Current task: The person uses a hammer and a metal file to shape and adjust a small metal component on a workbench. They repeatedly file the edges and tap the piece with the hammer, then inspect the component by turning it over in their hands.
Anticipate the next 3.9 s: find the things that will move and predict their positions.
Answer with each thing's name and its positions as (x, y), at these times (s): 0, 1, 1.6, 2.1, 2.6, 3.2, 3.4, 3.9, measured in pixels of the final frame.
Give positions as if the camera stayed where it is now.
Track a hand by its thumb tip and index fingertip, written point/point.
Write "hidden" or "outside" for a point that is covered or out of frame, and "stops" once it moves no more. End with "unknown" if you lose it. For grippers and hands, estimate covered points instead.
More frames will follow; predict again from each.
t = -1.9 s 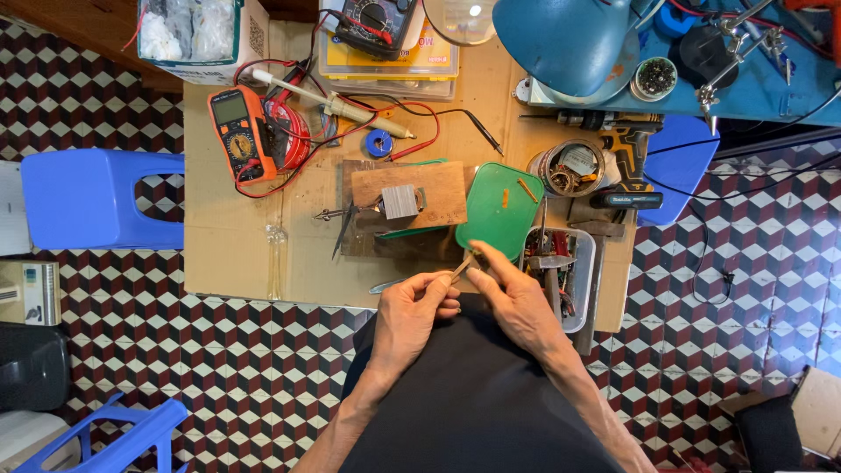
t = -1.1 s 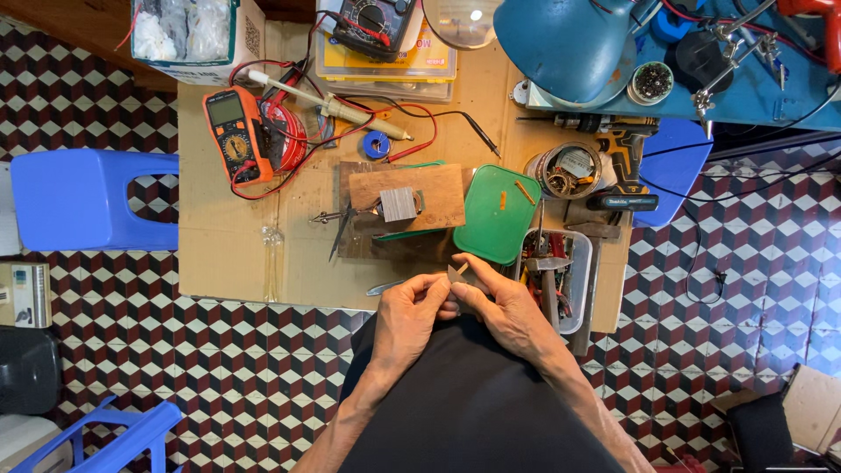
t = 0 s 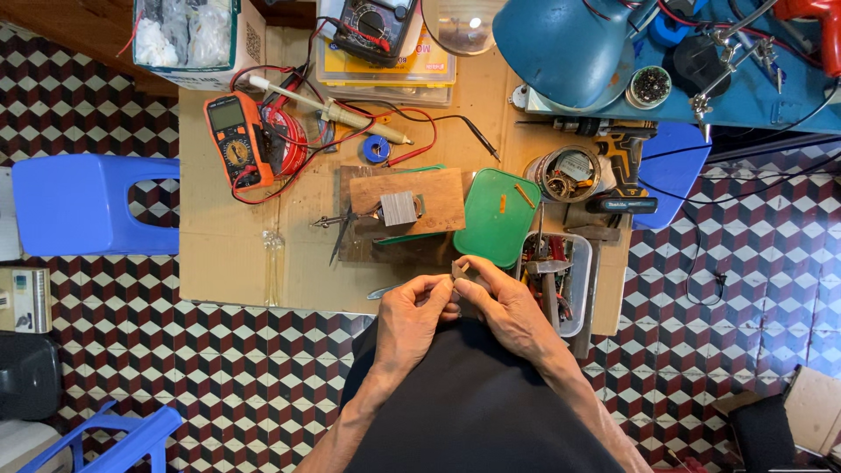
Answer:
knife made from a serrated saw blade: (459, 272) (456, 225) (454, 217) (453, 202) (456, 199) (514, 184) (463, 208) (463, 202)
small thin wooden strip: (463, 268) (458, 221) (459, 214) (456, 198) (458, 192) (466, 202) (464, 200) (464, 193)
left hand: (448, 283)/(457, 281) (444, 230)/(453, 227) (443, 223)/(456, 220) (439, 210)/(451, 203) (442, 199)/(452, 195) (447, 209)/(460, 204) (448, 207)/(459, 202) (451, 201)/(460, 195)
right hand: (462, 287)/(454, 266) (456, 240)/(455, 212) (453, 227)/(460, 202) (451, 215)/(461, 183) (452, 211)/(462, 182) (509, 187)/(510, 173) (464, 215)/(478, 185) (461, 210)/(461, 195)

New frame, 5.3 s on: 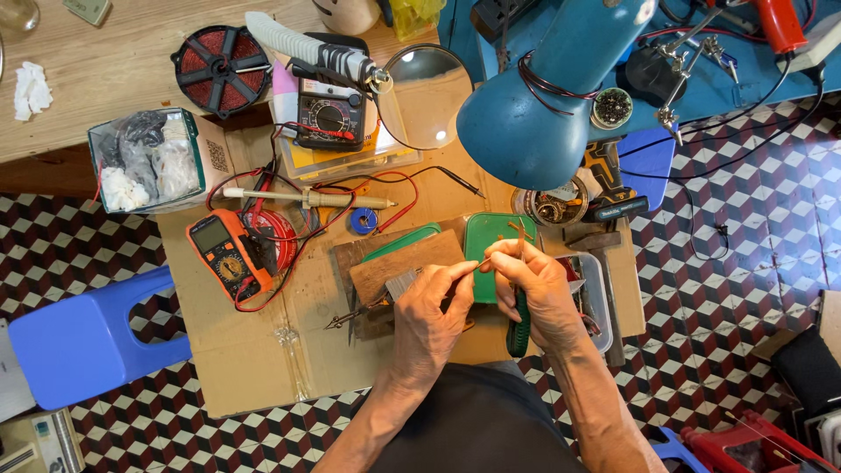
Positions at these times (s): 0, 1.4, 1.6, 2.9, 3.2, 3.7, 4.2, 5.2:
knife made from a serrated saw blade: (520, 300) (472, 263) (473, 261) (543, 264) (491, 274) (473, 271) (510, 231) (493, 253)
small thin wooden strip: (482, 264) (471, 257) (472, 256) (497, 288) (473, 270) (474, 270) (470, 285) (461, 303)
left hand: (471, 278)/(472, 264) (466, 266)/(467, 259) (467, 267)/(470, 262) (482, 304)/(490, 290) (464, 282)/(470, 269) (465, 285)/(472, 273) (458, 298)/(464, 288) (445, 302)/(453, 304)
right hand: (501, 254)/(489, 257) (478, 278)/(472, 250) (479, 276)/(473, 252) (546, 231)/(532, 225) (498, 290)/(490, 256) (480, 286)/(468, 265) (513, 245)/(508, 236) (476, 300)/(469, 305)

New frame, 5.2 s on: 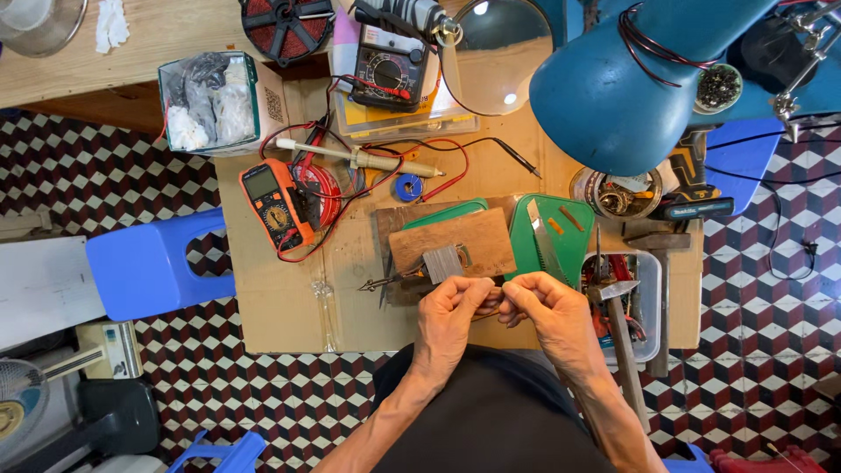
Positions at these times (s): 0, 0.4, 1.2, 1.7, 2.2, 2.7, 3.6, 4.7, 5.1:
small thin wooden strip: (498, 288) (496, 254) (474, 247) (467, 250) (464, 248) stops
left hand: (481, 285)/(489, 287) (423, 262)/(418, 256) (451, 277)/(437, 240) (451, 280)/(437, 242) (450, 282)/(436, 245) (453, 280)/(434, 243) (453, 283)/(434, 245) (446, 284)/(422, 250) (446, 285)/(425, 253)
right hand: (515, 288)/(506, 291) (503, 250)/(498, 256) (483, 248)/(481, 247) (479, 253)/(479, 250) (474, 251)/(474, 245) (473, 254)/(468, 244) (468, 248)/(465, 252) stops

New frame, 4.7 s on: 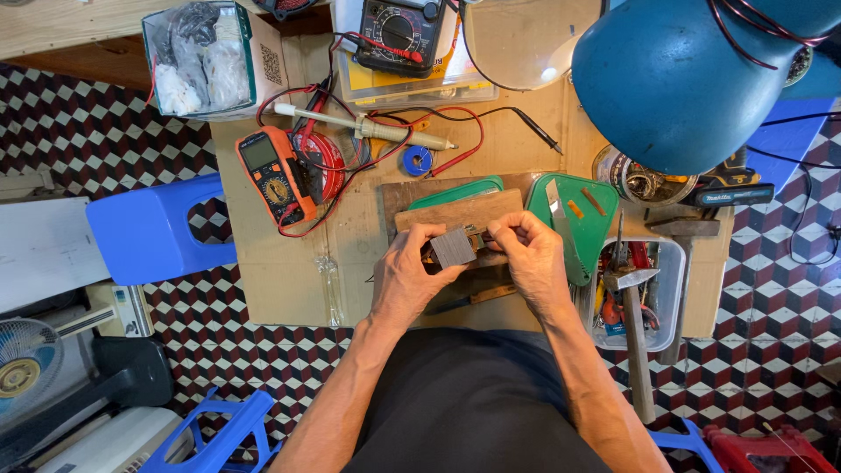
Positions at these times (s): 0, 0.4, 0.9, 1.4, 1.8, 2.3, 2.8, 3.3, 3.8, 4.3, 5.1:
small laminated metal transformer: (455, 247) (455, 248) (456, 246) (454, 245) (462, 245) (464, 243) (466, 248) (507, 276) (522, 259) (534, 251) (540, 248)
wooden-handled hammer with tapered head: (635, 328) (635, 328) (635, 328) (635, 328) (635, 328) (635, 328) (646, 300) (674, 343) (680, 359) (637, 365) (638, 349)
left hand: (461, 269)/(437, 230) (462, 269)/(441, 234) (465, 266)/(442, 231) (462, 265)/(439, 231) (469, 266)/(446, 232) (472, 265)/(447, 233) (478, 273)/(457, 239) (509, 315)/(495, 261) (529, 289)/(517, 230) (536, 281)/(536, 220) (534, 278)/(537, 219)
right hand: (494, 227)/(493, 230) (489, 228)/(489, 234) (487, 228)/(486, 233) (482, 230)/(481, 232) (490, 226)/(488, 230) (502, 226)/(496, 223) (622, 304)/(653, 296) (652, 319)/(668, 314) (690, 341)/(681, 301) (624, 304)/(600, 304) (633, 284)/(608, 295)

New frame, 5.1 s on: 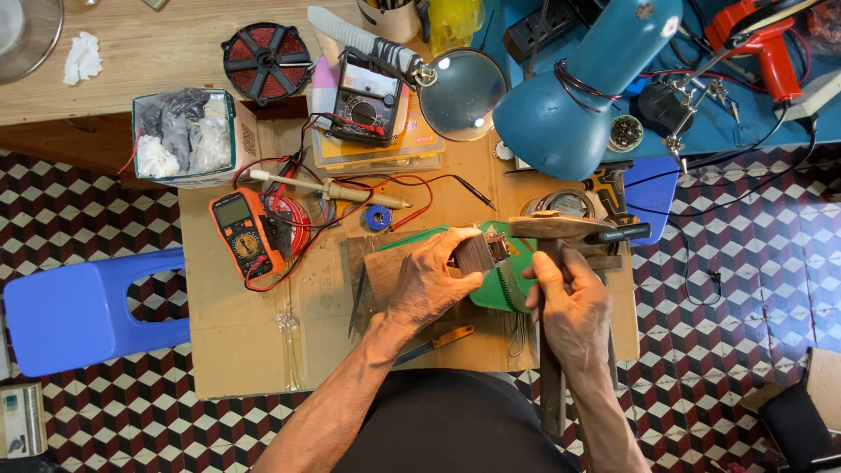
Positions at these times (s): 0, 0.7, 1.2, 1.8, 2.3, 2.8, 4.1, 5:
small laminated metal transformer: (478, 252) (475, 256) (473, 256) (475, 257) (473, 255) (464, 258) (423, 264) (407, 276)
wooden-handled hammer with tapered head: (552, 302) (553, 295) (534, 301) (535, 300) (540, 299) (596, 302) (581, 352) (579, 345)
left hand: (477, 276)/(474, 231) (474, 279)/(471, 234) (472, 277)/(470, 233) (474, 277)/(470, 233) (472, 277)/(468, 233) (466, 285)/(456, 245) (425, 283)/(418, 248) (508, 404)/(488, 400)
right hand: (539, 257)/(527, 272) (543, 252)/(530, 264) (521, 256)/(512, 274) (528, 255)/(516, 271) (531, 253)/(519, 270) (589, 275)/(586, 272) (575, 315)/(574, 319) (557, 296)/(565, 291)

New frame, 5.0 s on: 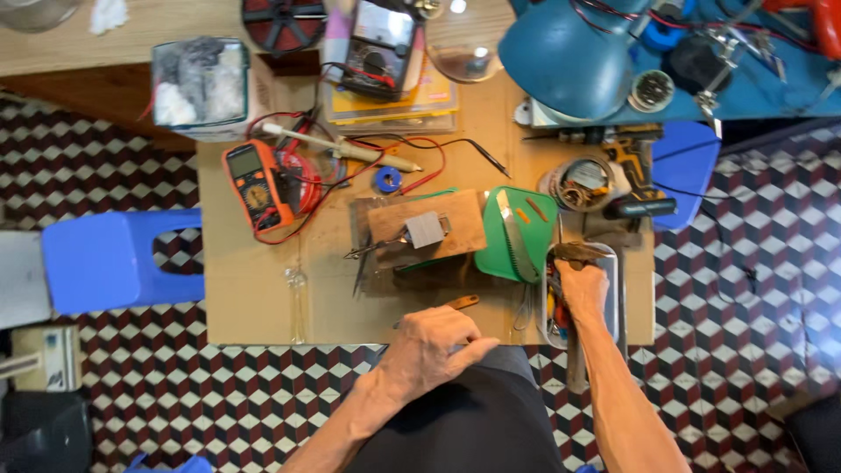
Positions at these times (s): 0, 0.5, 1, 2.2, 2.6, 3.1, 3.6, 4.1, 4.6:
wooden-handled hammer with tapered head: (577, 300) (575, 280) (610, 304) (552, 314) (535, 277) (509, 269) (470, 245) (477, 248) (486, 269)
thin metal file: (360, 271) (360, 271) (360, 271) (331, 286) (415, 230) (406, 222) (406, 224) hidden hidden
left hand: (488, 340)/(469, 337) (494, 314)/(487, 310) (381, 319)/(385, 339) (349, 313)/(336, 308) (427, 259)/(415, 238) (417, 256)/(408, 233) (420, 258)/(410, 235) (386, 246)/(382, 234) (298, 221)/(306, 189)
right hand: (557, 250)/(566, 247) (550, 248)/(553, 257) (589, 268)/(591, 269) (519, 295)/(522, 303) (507, 252)/(505, 255) (478, 243)/(475, 243) (452, 206)/(444, 213) (463, 209)/(457, 219) (469, 229)/(465, 234)

